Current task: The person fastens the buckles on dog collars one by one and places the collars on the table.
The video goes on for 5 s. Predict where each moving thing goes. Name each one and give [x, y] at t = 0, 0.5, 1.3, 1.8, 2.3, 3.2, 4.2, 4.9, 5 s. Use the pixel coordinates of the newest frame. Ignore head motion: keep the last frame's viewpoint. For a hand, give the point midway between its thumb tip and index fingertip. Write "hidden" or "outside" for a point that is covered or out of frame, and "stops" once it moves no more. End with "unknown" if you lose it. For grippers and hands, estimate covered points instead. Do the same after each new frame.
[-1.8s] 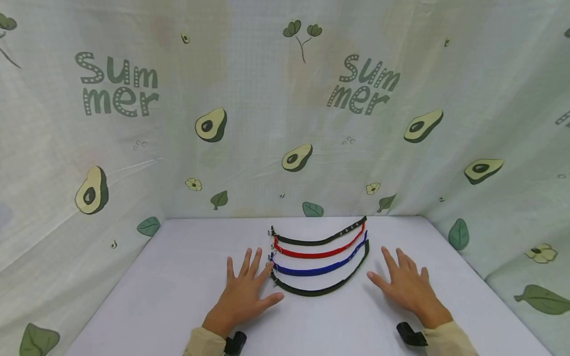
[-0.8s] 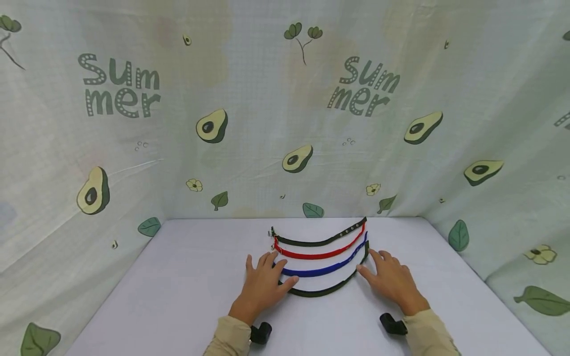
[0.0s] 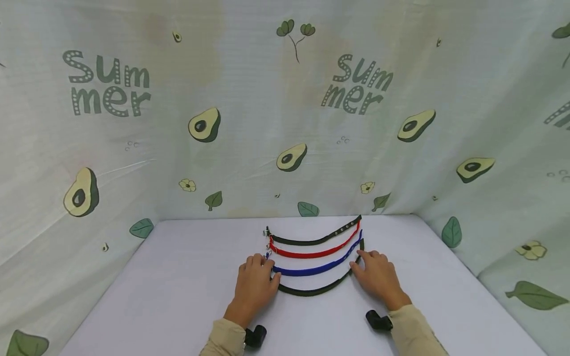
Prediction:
dark green buckle dog collar: [311, 293] [311, 293] [311, 294] [312, 293] [310, 289] [312, 293] [318, 306] [317, 313] [315, 316]
left hand: [277, 275] [273, 276] [274, 276] [267, 274] [262, 279] [266, 264] [282, 252] stops
right hand: [359, 262] [356, 265] [354, 269] [354, 271] [355, 271] [358, 263] [354, 255] [350, 255] [348, 255]

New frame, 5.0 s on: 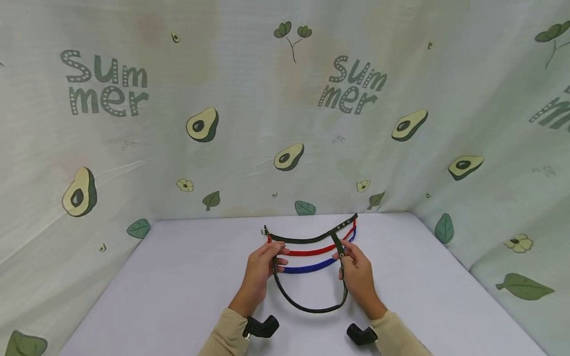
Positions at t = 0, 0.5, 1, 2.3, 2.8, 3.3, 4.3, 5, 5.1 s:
dark green buckle dog collar: [314, 311] [314, 319] [316, 322] [315, 321] [315, 321] [315, 322] [314, 309] [310, 316] [309, 317]
left hand: [283, 248] [286, 250] [292, 252] [305, 258] [311, 262] [312, 260] [309, 254] [319, 270] [319, 267]
right hand: [345, 251] [334, 256] [334, 258] [321, 266] [319, 267] [317, 266] [318, 273] [328, 262] [331, 258]

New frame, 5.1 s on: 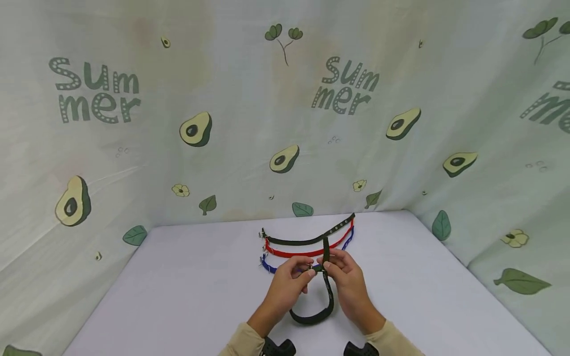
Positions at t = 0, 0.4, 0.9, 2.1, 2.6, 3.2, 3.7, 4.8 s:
dark green buckle dog collar: [308, 320] [304, 317] [304, 320] [301, 315] [302, 317] [307, 311] [312, 308] [316, 314]
left hand: [317, 269] [312, 264] [314, 265] [313, 265] [314, 265] [314, 266] [303, 256] [322, 269]
right hand: [328, 260] [325, 259] [324, 262] [325, 267] [322, 270] [315, 269] [321, 271] [325, 264]

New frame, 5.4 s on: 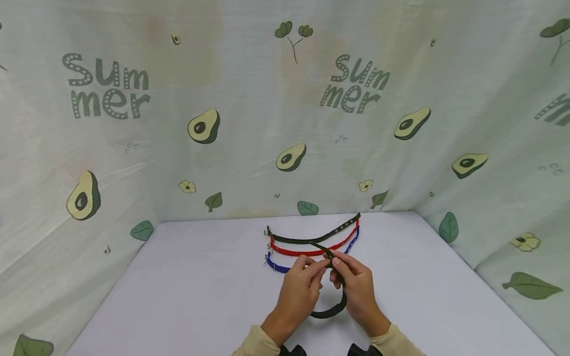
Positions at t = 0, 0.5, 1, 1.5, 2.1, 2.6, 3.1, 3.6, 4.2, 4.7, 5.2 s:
dark green buckle dog collar: [324, 314] [324, 318] [321, 321] [320, 321] [319, 310] [317, 307] [313, 303] [310, 304] [305, 309] [303, 318] [303, 320]
left hand: [330, 269] [327, 269] [323, 269] [320, 268] [322, 267] [320, 267] [321, 269] [322, 272] [317, 270] [311, 275] [309, 274]
right hand: [335, 259] [334, 261] [332, 264] [334, 265] [333, 266] [335, 265] [335, 266] [332, 262] [332, 263] [328, 265] [326, 269]

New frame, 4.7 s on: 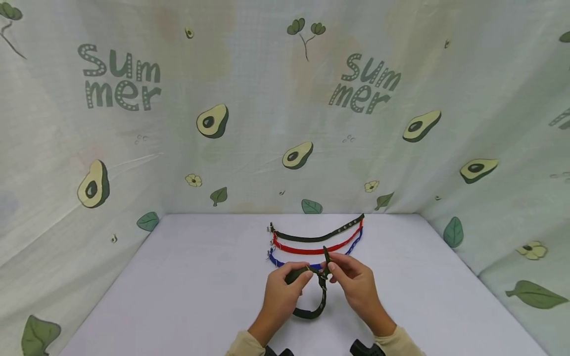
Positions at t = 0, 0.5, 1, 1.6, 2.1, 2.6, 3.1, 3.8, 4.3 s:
dark green buckle dog collar: [305, 314] [305, 317] [306, 317] [306, 319] [307, 319] [307, 321] [308, 319] [306, 319] [302, 328]
left hand: [314, 273] [312, 272] [314, 271] [315, 272] [314, 272] [315, 272] [310, 268] [304, 265] [301, 277]
right hand: [332, 264] [329, 268] [329, 270] [327, 272] [326, 272] [325, 273] [324, 273] [316, 277] [312, 277]

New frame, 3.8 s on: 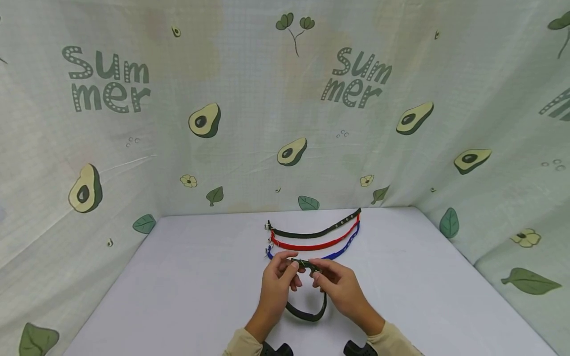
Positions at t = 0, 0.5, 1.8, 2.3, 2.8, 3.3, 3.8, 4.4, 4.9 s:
dark green buckle dog collar: [304, 315] [301, 325] [273, 316] [262, 315] [257, 310] [250, 312] stops
left hand: [300, 262] [297, 274] [261, 274] [249, 276] [240, 279] [234, 282] [234, 283] [231, 277] [244, 272]
right hand: [312, 273] [309, 274] [291, 285] [279, 283] [272, 282] [266, 285] [268, 283] [291, 269] [324, 252]

